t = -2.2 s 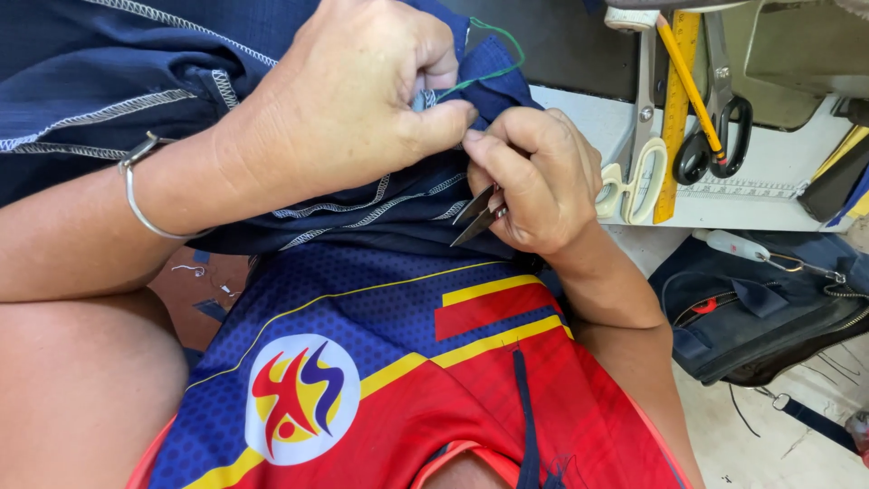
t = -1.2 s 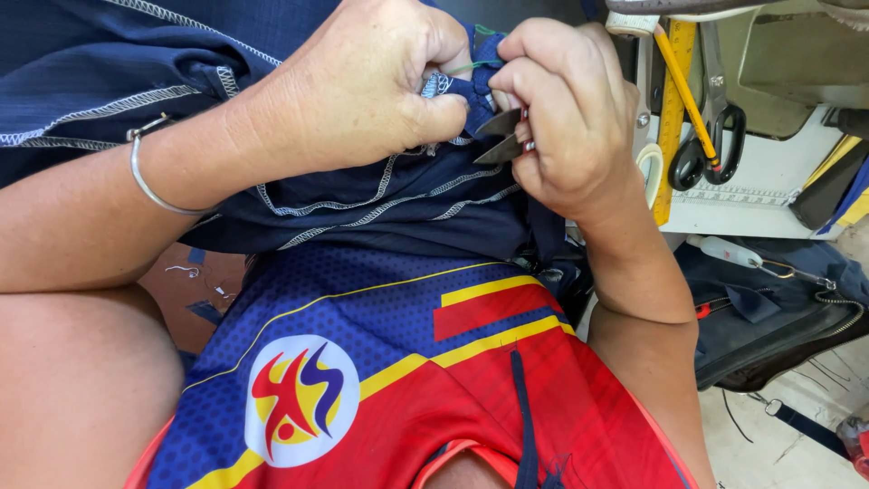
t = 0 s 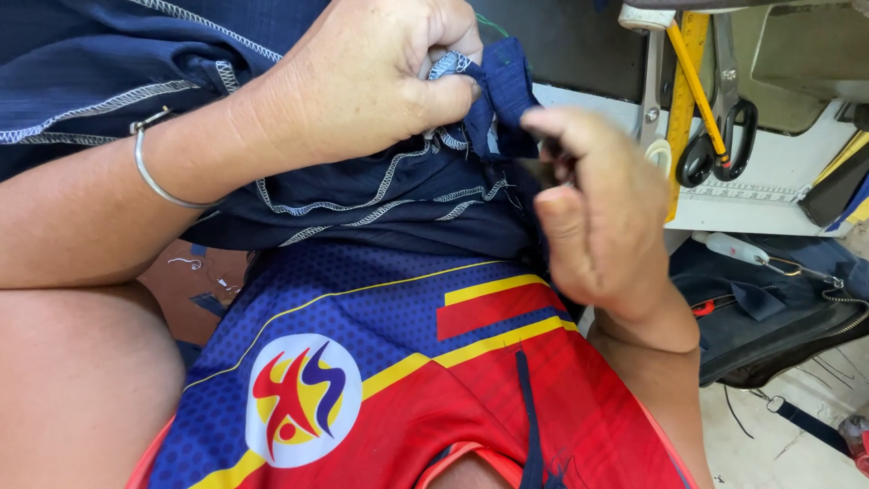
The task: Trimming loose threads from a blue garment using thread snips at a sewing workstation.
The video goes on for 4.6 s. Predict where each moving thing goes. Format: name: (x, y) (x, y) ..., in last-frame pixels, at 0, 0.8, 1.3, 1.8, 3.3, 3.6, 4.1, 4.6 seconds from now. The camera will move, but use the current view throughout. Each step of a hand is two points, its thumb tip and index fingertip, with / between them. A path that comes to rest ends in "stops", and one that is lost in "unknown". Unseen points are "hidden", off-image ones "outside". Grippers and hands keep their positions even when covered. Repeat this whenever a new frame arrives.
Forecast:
navy blue garment with white stitching: (306, 190) (306, 190) (311, 192) (318, 189) (320, 175) stops
red-handled thread snips: (554, 166) (512, 134) (566, 130) (546, 38) (528, 128) stops
left hand: (454, 88)/(449, 83) (449, 94)/(448, 91) (453, 97)/(451, 92) (468, 110)/(473, 97) (468, 98)/(472, 93) (471, 101)/(466, 94) stops
right hand: (543, 190)/(532, 110) (508, 154)/(519, 109) (535, 94)/(538, 100) (506, 52)/(524, 44) (526, 141)/(536, 117) (524, 138)/(535, 116) (521, 138)/(537, 121) (516, 136)/(536, 124)

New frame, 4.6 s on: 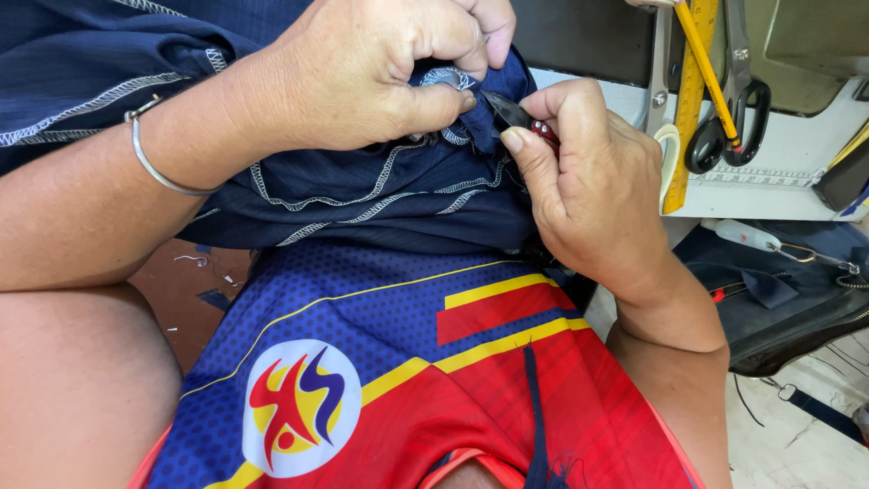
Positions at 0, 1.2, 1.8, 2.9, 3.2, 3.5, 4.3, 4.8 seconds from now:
red-handled thread snips: (523, 120) (522, 124) (562, 83) (535, 58) (540, 65) (529, 51) (521, 126) (511, 118)
left hand: (463, 92)/(461, 87) (454, 97)/(455, 98) (466, 93)/(470, 76) (464, 96)/(479, 82) (464, 91)/(475, 79) (461, 83)/(476, 69) (456, 83)/(459, 71) (453, 94)/(468, 80)
right hand: (516, 128)/(537, 115) (515, 134)/(535, 116) (511, 76)/(527, 47) (509, 46)/(512, 58) (503, 53)/(508, 60) (505, 41)/(511, 53) (519, 144)/(530, 117) (511, 133)/(524, 109)

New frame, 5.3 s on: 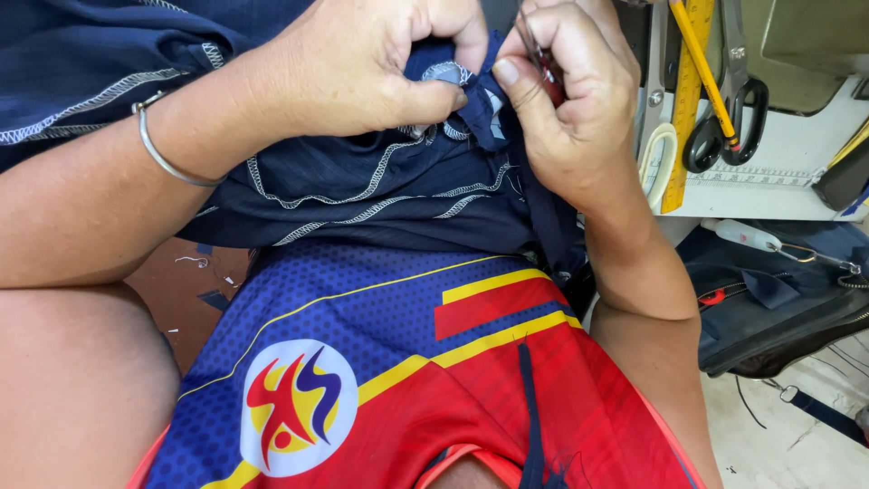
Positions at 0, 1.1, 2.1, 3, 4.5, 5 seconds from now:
navy blue garment with white stitching: (306, 168) (304, 174) (302, 168) (303, 163) (297, 139) (275, 144)
red-handled thread snips: (542, 65) (543, 91) (513, 127) (507, 113) (557, 77) (599, 81)
left hand: (452, 98)/(462, 76) (458, 94)/(475, 71) (478, 57)/(475, 81) (492, 69)/(496, 88) (502, 219)/(443, 182) (485, 115)/(458, 140)
right hand: (505, 54)/(513, 64) (489, 78)/(516, 77) (526, 142)/(534, 129) (524, 112)/(532, 132) (512, 86)/(524, 100) (543, 101)/(554, 113)

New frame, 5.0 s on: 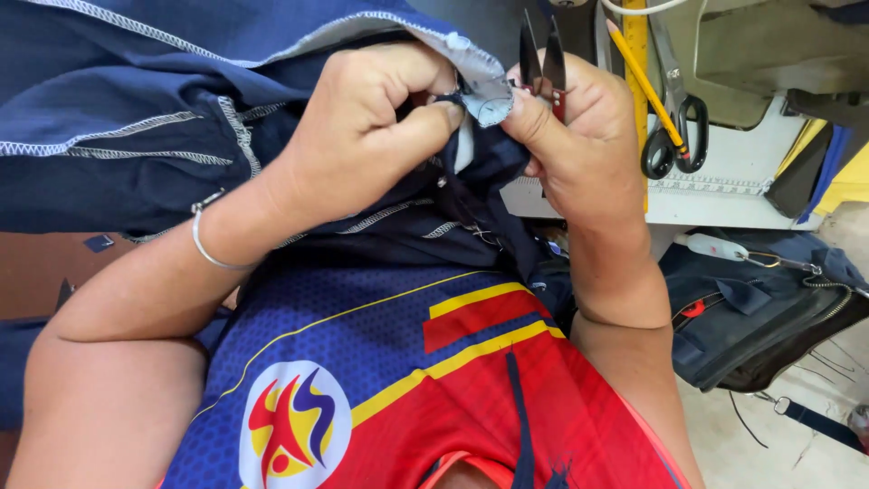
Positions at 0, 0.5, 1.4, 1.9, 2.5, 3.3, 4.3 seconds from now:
navy blue garment with white stitching: (265, 133) (261, 133) (248, 130) (294, 197) (305, 197) (313, 201) (317, 178)
red-handled thread snips: (543, 76) (522, 75) (524, 90) (497, 63) (479, 176) (475, 126) (501, 183)
left hand: (450, 108)/(428, 130) (441, 115)/(437, 100) (429, 129)/(416, 127) (429, 108)/(403, 133) (418, 99)/(380, 98) (429, 116)/(404, 121) (443, 58)/(421, 90)
right hand: (497, 93)/(510, 108) (485, 82)/(483, 87) (475, 97)/(499, 74) (458, 81)/(471, 64) (459, 134)/(469, 112) (473, 126)/(475, 113) (513, 206)/(509, 142)

